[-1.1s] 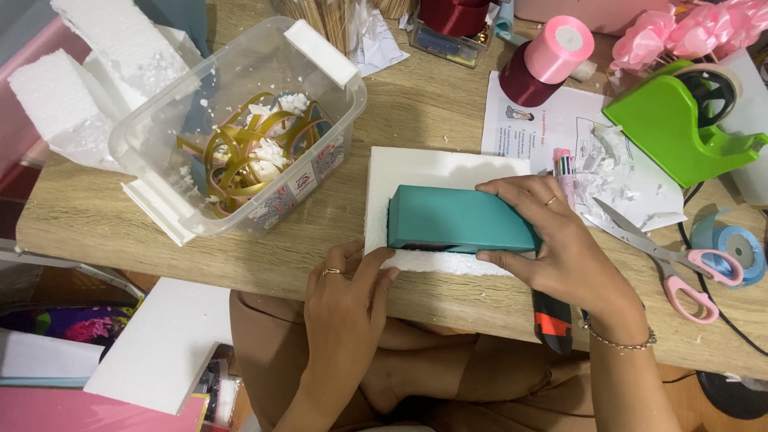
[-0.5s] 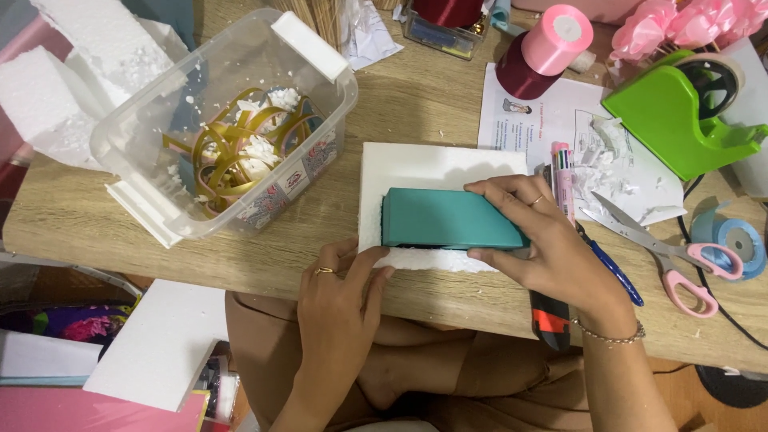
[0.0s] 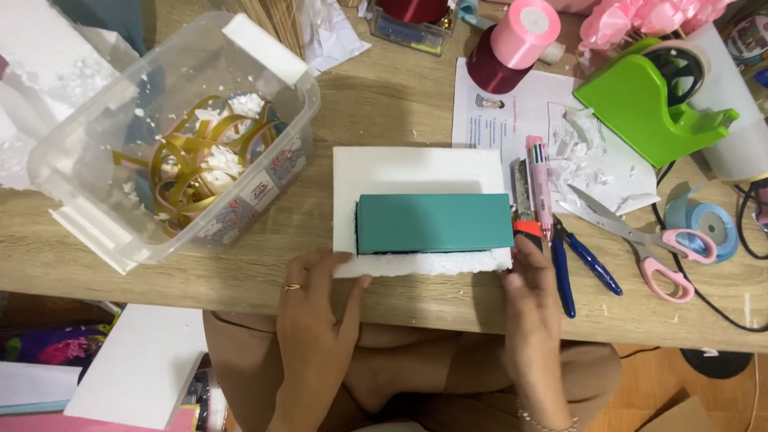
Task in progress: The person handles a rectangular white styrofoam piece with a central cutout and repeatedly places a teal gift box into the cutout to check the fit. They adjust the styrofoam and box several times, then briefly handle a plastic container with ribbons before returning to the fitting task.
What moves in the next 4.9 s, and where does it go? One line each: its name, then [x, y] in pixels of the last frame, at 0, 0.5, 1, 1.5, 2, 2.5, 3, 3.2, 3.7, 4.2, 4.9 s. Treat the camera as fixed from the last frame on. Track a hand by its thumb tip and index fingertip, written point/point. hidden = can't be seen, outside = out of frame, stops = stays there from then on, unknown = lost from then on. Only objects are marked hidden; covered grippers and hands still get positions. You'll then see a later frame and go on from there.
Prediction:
teal rectangular gift box: [434, 223] [434, 223] [434, 222] [430, 217] [430, 215] [429, 217] [424, 215] [423, 213] [421, 217] [415, 215] [422, 214]
left hand: [363, 278]/[350, 257] [364, 279]/[332, 248] [363, 277]/[331, 247] [361, 263]/[331, 243] [357, 263]/[332, 237] stops
right hand: [512, 278]/[519, 243] [492, 278]/[508, 255] [484, 276]/[507, 255] [479, 276]/[501, 255] [482, 275]/[498, 261] [509, 273]/[534, 229] [416, 254]/[400, 187] [418, 250]/[401, 182] [420, 229]/[436, 210] [389, 201]/[458, 224] [422, 252]/[413, 188]

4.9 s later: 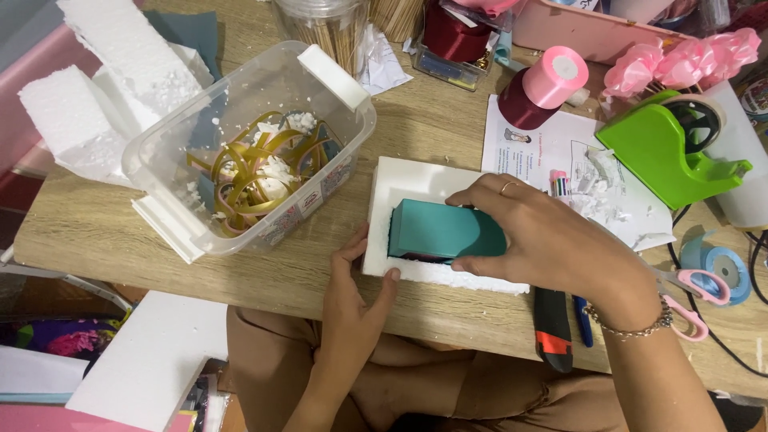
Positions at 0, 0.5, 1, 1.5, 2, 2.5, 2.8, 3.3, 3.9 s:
teal rectangular gift box: [456, 233] [457, 233] [458, 233] [457, 233] [461, 236] [462, 237] [462, 236] [467, 234] [486, 222]
left hand: [394, 271]/[373, 244] [394, 273]/[371, 240] [393, 273]/[371, 242] [394, 270]/[388, 229] stops
right hand: [458, 267]/[451, 208] [455, 269]/[446, 200] [455, 267]/[444, 205] [449, 266]/[437, 203] [496, 284]/[484, 205] [513, 280]/[508, 234] [515, 281]/[512, 223] [520, 278]/[515, 226] [553, 280]/[553, 199]

